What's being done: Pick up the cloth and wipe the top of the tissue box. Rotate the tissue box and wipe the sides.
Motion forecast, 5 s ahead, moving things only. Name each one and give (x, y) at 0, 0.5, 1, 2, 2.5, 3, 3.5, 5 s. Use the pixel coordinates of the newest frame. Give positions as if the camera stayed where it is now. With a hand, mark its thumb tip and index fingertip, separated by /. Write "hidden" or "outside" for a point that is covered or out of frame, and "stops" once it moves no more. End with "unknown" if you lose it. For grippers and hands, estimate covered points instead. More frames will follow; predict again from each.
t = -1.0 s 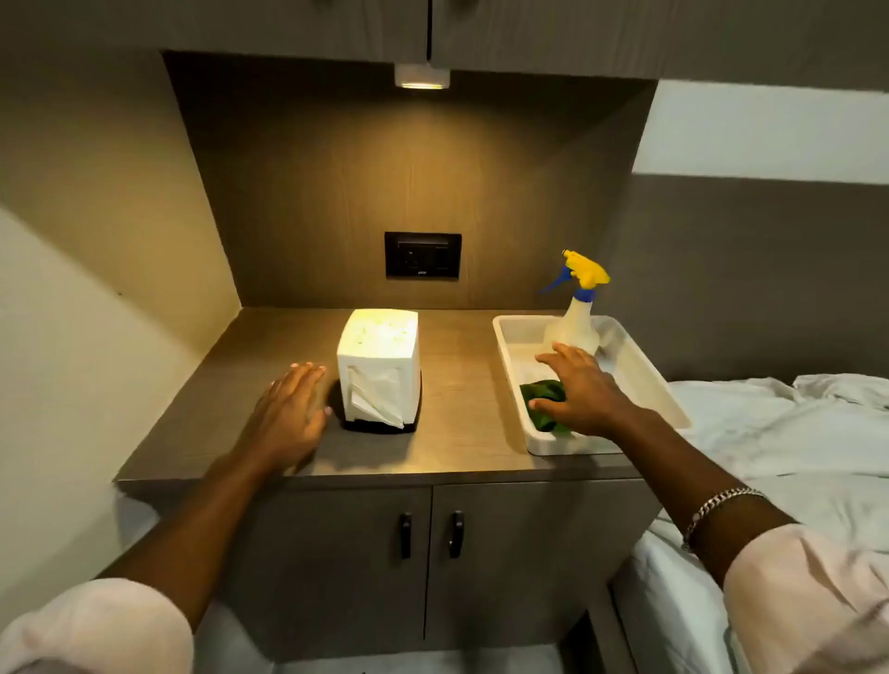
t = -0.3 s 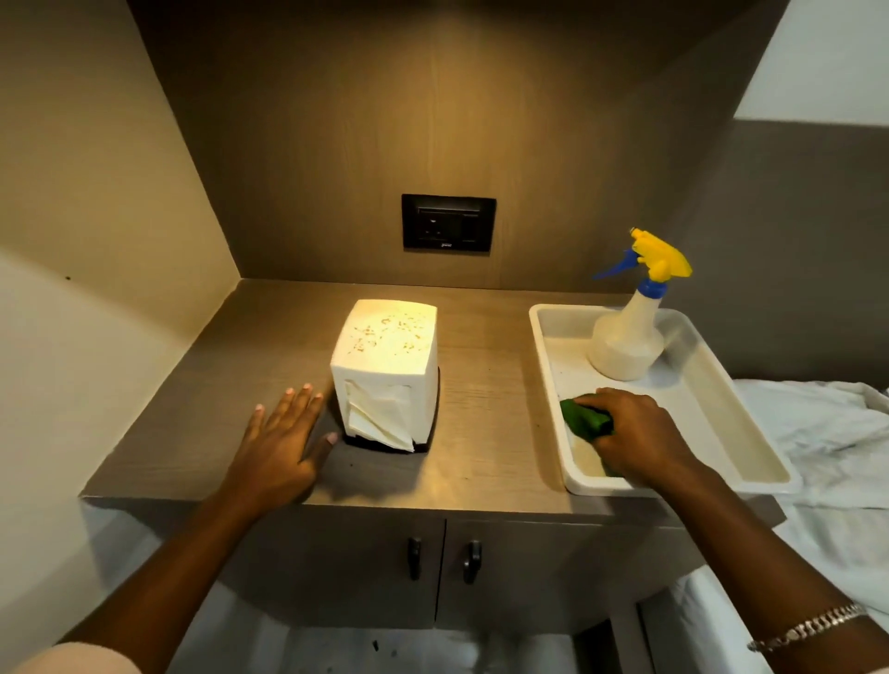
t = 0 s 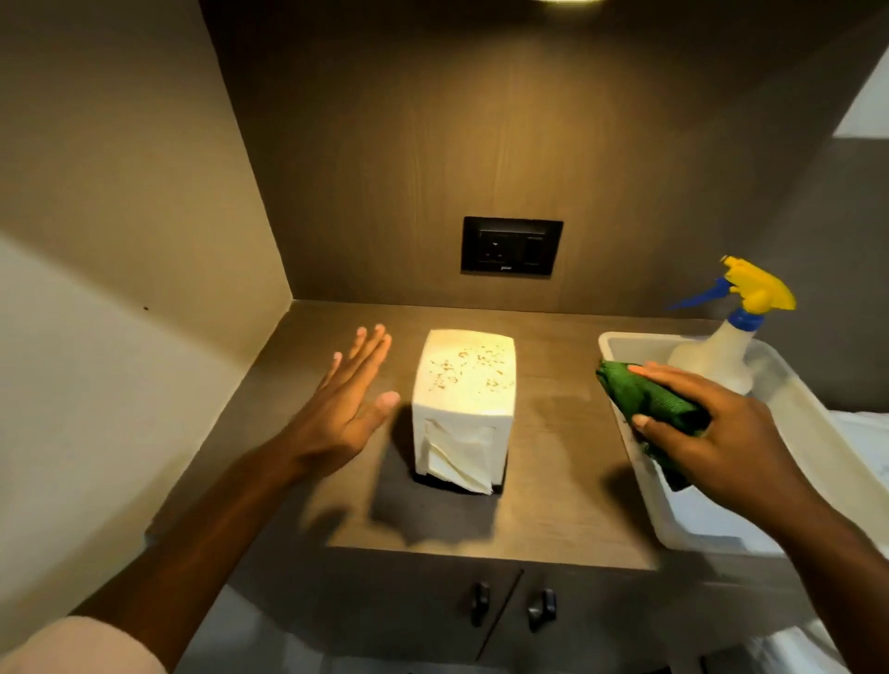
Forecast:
green cloth: (653, 410) (475, 378) (459, 372) (436, 348) (569, 425) (586, 529) (558, 450) (390, 571)
white tissue box: (464, 407) (466, 413) (461, 410) (461, 418) (475, 416) (471, 430) (448, 418) (450, 408)
left hand: (393, 391)/(385, 331) (424, 420)/(447, 315) (426, 418)/(457, 319) (431, 422)/(459, 319) (485, 429)/(499, 337) (414, 432)/(521, 364) (490, 359)/(506, 334) (472, 353)/(484, 336)
right hand: (635, 424)/(631, 367) (492, 417)/(458, 360) (463, 431)/(446, 366) (437, 367)/(430, 327) (562, 389)/(571, 360) (578, 480)/(596, 455) (523, 430)/(551, 395) (415, 505)/(440, 470)

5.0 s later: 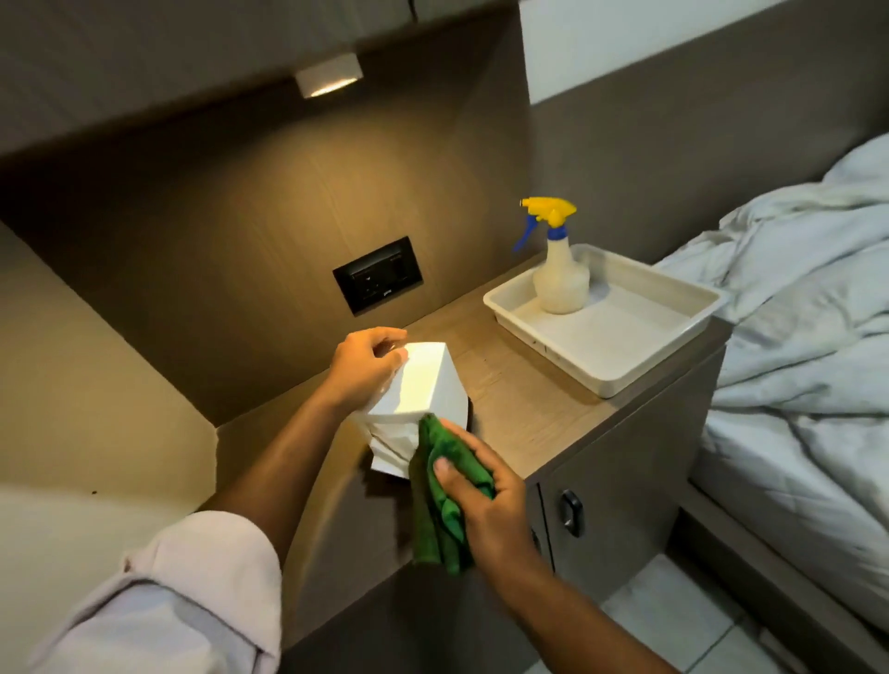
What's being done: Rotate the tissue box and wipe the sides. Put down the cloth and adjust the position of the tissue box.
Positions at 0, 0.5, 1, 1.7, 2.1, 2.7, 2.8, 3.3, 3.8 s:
green cloth: (447, 489) (498, 365) (492, 290) (495, 332) (463, 360) (445, 416) (452, 413) (603, 307) (627, 321)
white tissue box: (414, 406) (421, 397) (455, 370) (440, 384) (437, 381) (438, 385) (433, 382) (450, 370) (469, 353)
left hand: (405, 353)/(405, 338) (380, 359)/(374, 373) (405, 371)/(421, 385) (448, 337)/(453, 304) (446, 340)/(453, 305) (444, 337)/(446, 305) (428, 329)/(430, 304) (446, 380)/(437, 363) (503, 388)/(478, 371)
right hand: (435, 465)/(437, 430) (492, 348)/(474, 347) (463, 286)/(451, 283) (476, 349)/(489, 318) (454, 378)/(477, 349) (448, 412)/(456, 380) (457, 402)/(465, 374) (578, 316)/(561, 301) (482, 283)/(453, 266)

